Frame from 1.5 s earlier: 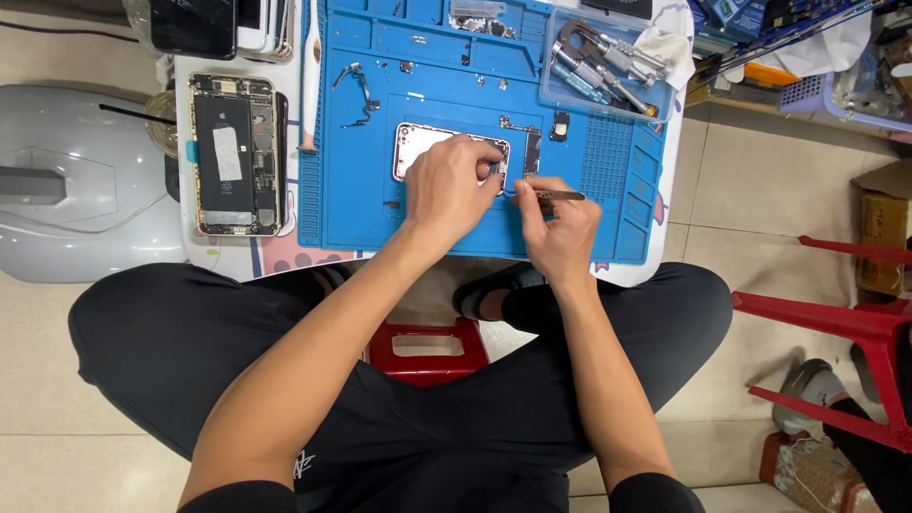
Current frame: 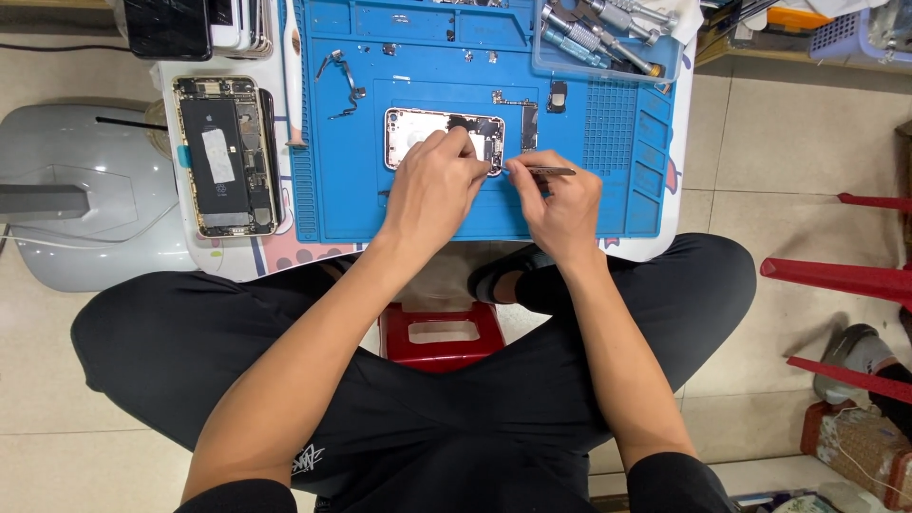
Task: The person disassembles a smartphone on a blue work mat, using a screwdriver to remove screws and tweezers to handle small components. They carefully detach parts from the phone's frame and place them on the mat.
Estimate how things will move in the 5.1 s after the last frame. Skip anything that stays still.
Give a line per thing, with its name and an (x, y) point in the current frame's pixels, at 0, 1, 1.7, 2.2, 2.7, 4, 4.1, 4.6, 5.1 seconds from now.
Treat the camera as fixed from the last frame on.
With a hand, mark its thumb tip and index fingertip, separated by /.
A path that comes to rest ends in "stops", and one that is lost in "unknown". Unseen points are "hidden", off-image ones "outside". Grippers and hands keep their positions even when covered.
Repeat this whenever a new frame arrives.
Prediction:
curved metal tweezers: (539, 171) (538, 166) (545, 165) (547, 162) (573, 161) (597, 163) (596, 162) (580, 174) (591, 172)
right hand: (513, 158)/(508, 167) (512, 155)/(505, 167) (518, 157)/(510, 170) (519, 153)/(511, 169) (544, 149)/(534, 159) (572, 148)/(563, 156) (569, 148)/(560, 156) (549, 159)/(544, 164) (564, 160)/(559, 159)

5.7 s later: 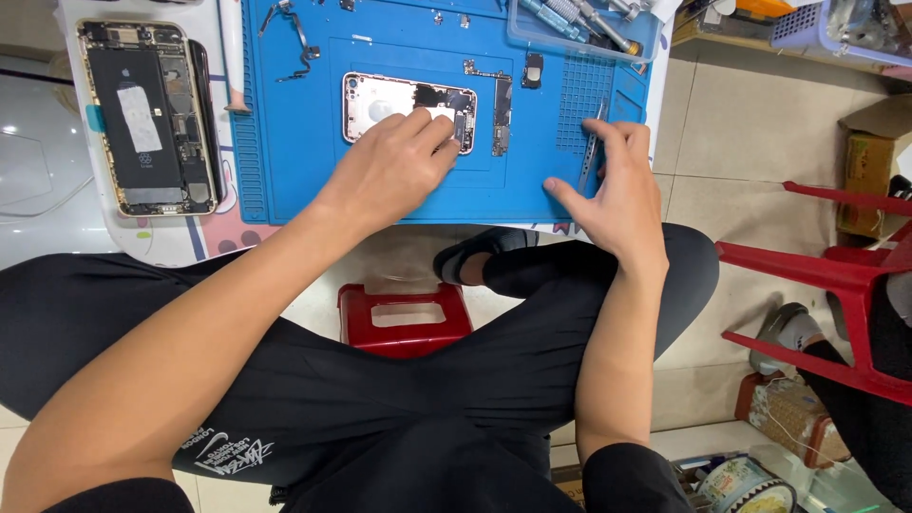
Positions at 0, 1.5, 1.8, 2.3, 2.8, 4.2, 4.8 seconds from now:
left hand: (443, 152)/(445, 151) (429, 141)/(439, 160) (434, 142)/(440, 165) (428, 141)/(441, 159) (431, 144)/(443, 160) stops
right hand: (550, 184)/(589, 127) (481, 136)/(484, 151) (488, 136)/(490, 142) (481, 137)/(484, 153) (474, 147)/(483, 148) (486, 143)/(484, 157) (481, 146)/(484, 158)

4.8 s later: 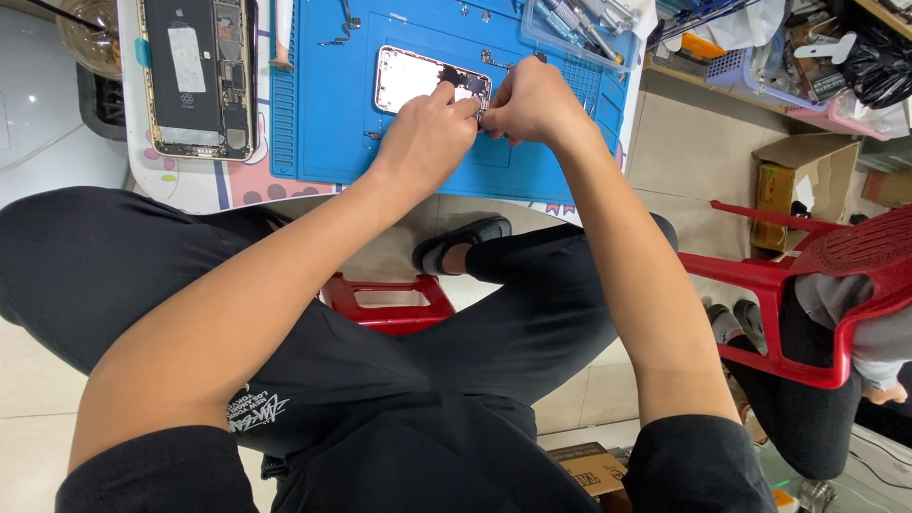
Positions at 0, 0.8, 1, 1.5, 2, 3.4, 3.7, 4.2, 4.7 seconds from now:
left hand: (442, 125)/(458, 133) (439, 125)/(457, 132) (438, 125)/(455, 135) (439, 123)/(457, 133) (454, 123)/(458, 125) (446, 115)/(458, 119) (446, 114)/(455, 119) (448, 116)/(458, 119) (453, 120)/(478, 105)
right hand: (490, 124)/(493, 135) (488, 122)/(492, 136) (487, 119)/(490, 137) (492, 122)/(495, 135) (575, 119)/(593, 121) (575, 128)/(580, 136) stops

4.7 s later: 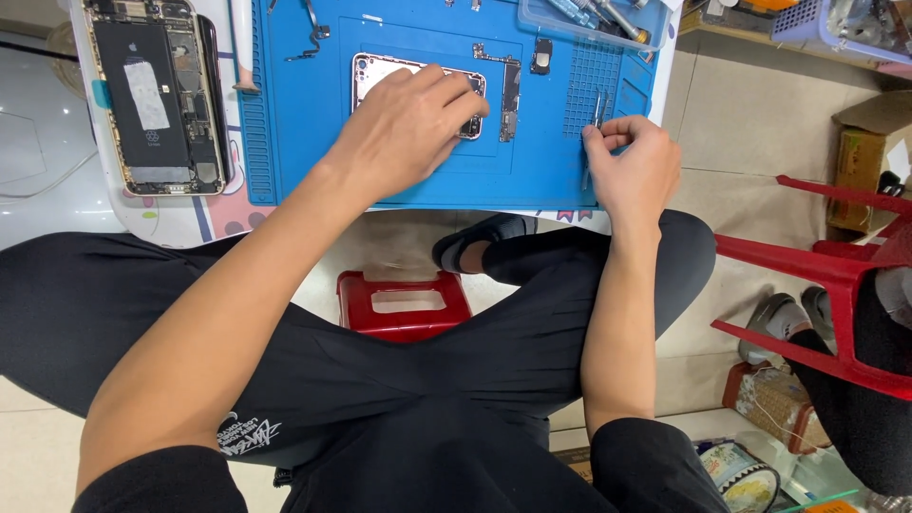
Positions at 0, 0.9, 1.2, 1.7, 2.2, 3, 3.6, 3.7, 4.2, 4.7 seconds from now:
curved metal tweezers: (594, 135) (499, 155) (418, 183) (484, 149) (528, 156) (537, 134) (492, 103) (485, 91) (488, 80) (480, 82)
small black phone component: hidden (363, 154) (390, 151) (439, 146) (495, 140) (491, 139) hidden hidden hidden hidden
left hand: (448, 130)/(473, 113) (347, 134)/(341, 142) (341, 133)/(338, 155) (366, 124)/(371, 132) (478, 136)/(499, 123) (484, 130)/(489, 122) (478, 127)/(474, 74) (469, 115)/(463, 49) (432, 136)/(441, 139) (435, 131)/(458, 127)
right hand: (591, 126)/(598, 135) (531, 148)/(533, 142) (457, 172)/(457, 172) (530, 144)/(527, 138) (501, 143)/(500, 148) (498, 138)/(503, 140) (500, 112)/(493, 111) (499, 106)/(492, 111) (491, 108)/(521, 117) (489, 108)/(522, 115)

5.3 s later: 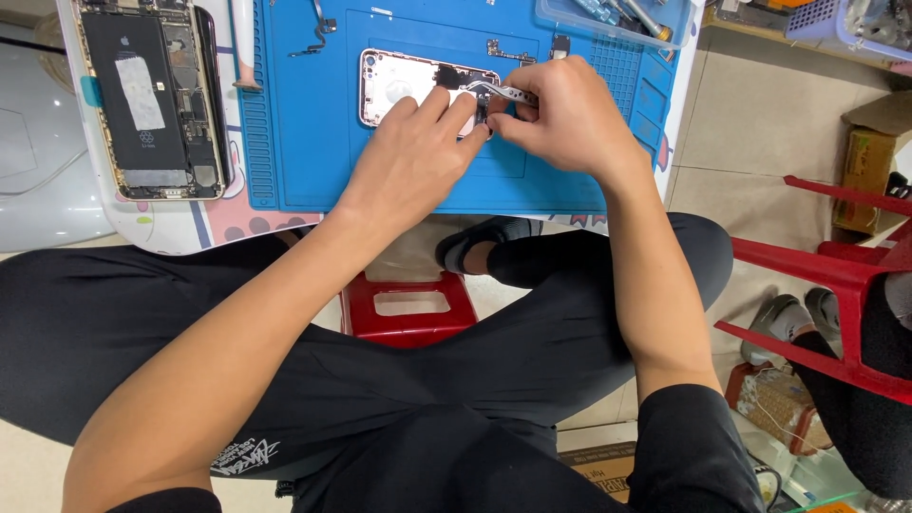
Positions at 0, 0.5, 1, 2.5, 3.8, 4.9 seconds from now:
curved metal tweezers: (514, 94) (518, 90) (522, 87) (614, 154) (421, 175) (538, 132)
left hand: (452, 132)/(472, 125) (454, 134)/(476, 123) (452, 138)/(469, 130) (480, 155)/(492, 102) (315, 111)/(335, 143) (462, 102)/(438, 133)
right hand: (504, 118)/(540, 122) (506, 118)/(521, 124) (512, 111)/(535, 127) (590, 125)/(600, 118) (388, 172)/(388, 169) (524, 115)/(504, 132)

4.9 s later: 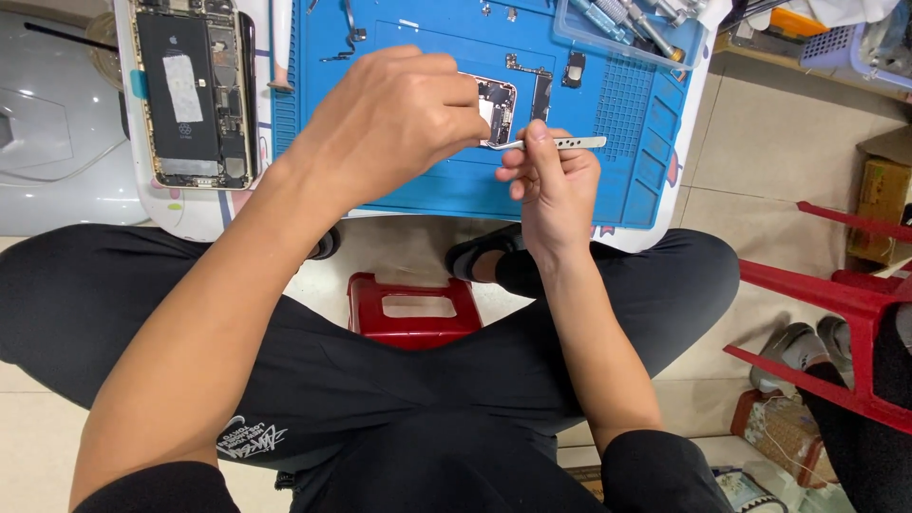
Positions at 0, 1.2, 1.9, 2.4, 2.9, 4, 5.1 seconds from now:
curved metal tweezers: (547, 143) (592, 196) (617, 176) (565, 166) (557, 164) stops
tiny metal bracket: hidden (529, 140) (555, 140) (513, 147) hidden hidden hidden
left hand: (475, 110)/(451, 137) (526, 143)/(526, 143) (515, 148)/(518, 129) (492, 143)/(497, 131) (492, 135)/(496, 131) (485, 129)/(498, 130) (492, 134)/(497, 134)
right hand: (534, 125)/(514, 141) (556, 171)/(562, 177) (592, 159)/(592, 156) (546, 160)/(541, 156) (539, 159)/(535, 152) stops

